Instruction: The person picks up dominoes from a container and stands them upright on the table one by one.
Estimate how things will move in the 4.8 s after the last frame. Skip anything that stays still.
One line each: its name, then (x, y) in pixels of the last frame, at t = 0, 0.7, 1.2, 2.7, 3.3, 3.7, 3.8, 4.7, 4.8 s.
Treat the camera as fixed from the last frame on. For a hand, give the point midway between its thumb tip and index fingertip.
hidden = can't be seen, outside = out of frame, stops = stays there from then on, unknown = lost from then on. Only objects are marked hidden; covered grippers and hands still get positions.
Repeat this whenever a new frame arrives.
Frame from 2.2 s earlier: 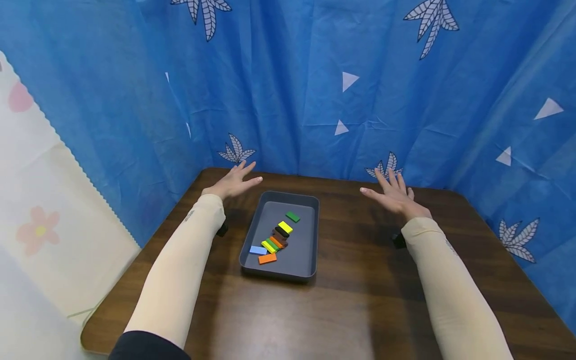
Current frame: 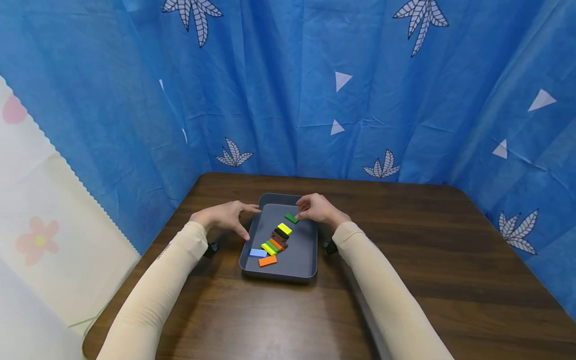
dark green domino: (291, 217) (292, 219) (293, 218) (292, 214) (296, 208) (301, 211) (304, 210) (322, 210) (324, 211)
right hand: (295, 211) (294, 216) (295, 220) (298, 218) (302, 211) (305, 211) (307, 211) (323, 206) (325, 207)

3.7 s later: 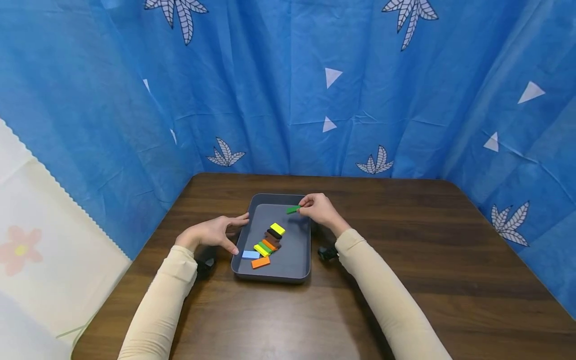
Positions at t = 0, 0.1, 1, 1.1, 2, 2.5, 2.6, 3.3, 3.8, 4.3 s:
dark green domino: (293, 210) (296, 209) (315, 209) (317, 210) (323, 219) stops
right hand: (298, 210) (300, 210) (316, 205) (317, 205) (323, 217) (324, 219) (323, 220) (328, 215) (301, 201) (277, 216)

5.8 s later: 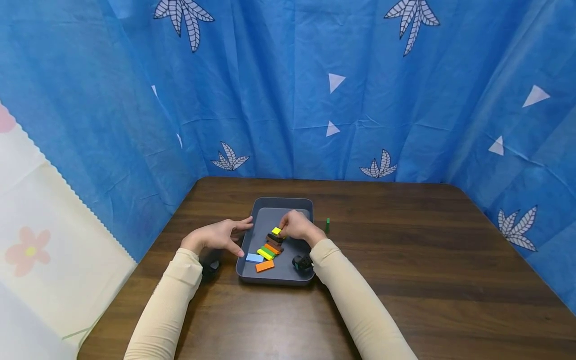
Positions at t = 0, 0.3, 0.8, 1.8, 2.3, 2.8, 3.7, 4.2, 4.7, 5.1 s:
yellow domino: (278, 231) (277, 233) (277, 232) (278, 214) (296, 208) (319, 206) (334, 211) (339, 218) (337, 223) (334, 225)
right hand: (277, 237) (278, 238) (278, 237) (279, 218) (296, 211) (318, 209) (335, 213) (338, 221) (337, 225) (335, 226)

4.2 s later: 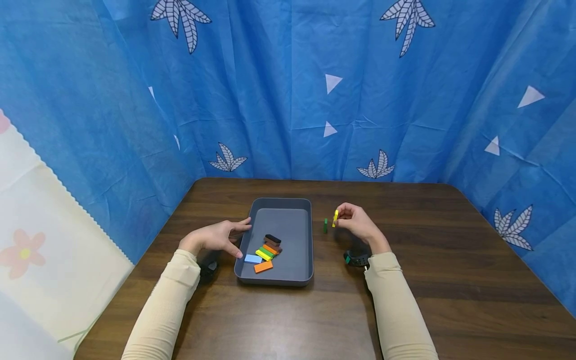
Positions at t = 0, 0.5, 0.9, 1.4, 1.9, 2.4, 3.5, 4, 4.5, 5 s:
right hand: (336, 221) (334, 225) (332, 227) (332, 228) (331, 228) (332, 228) (304, 208) (282, 217) (275, 228) (272, 235)

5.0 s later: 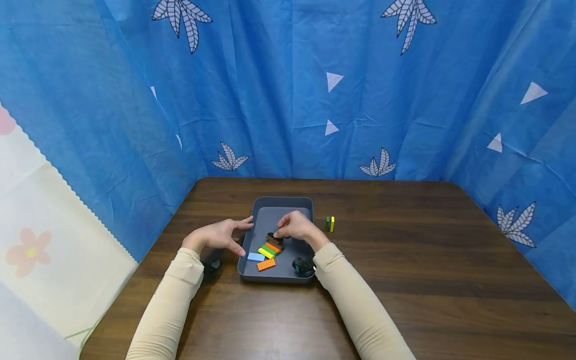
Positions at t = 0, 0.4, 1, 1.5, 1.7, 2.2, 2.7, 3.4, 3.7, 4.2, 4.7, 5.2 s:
black domino: (275, 237) (274, 236) (273, 236) (273, 235) (272, 232) (274, 228) (277, 227) (290, 216) (308, 208) (329, 202) (341, 207) (341, 218)
right hand: (274, 234) (275, 237) (275, 240) (275, 237) (274, 234) (275, 230) (278, 231) (292, 221) (308, 213) (331, 209) (341, 214) (342, 223)

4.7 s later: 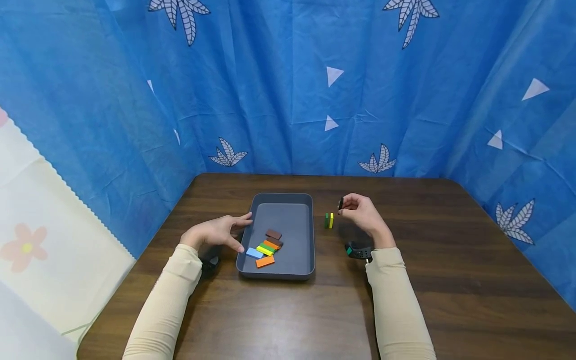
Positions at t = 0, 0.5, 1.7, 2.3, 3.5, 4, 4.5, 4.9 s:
black domino: (341, 204) (341, 215) (338, 220) stops
right hand: (340, 211) (341, 220) (338, 225) (337, 225) (339, 224) (344, 220) (342, 202) (320, 195)

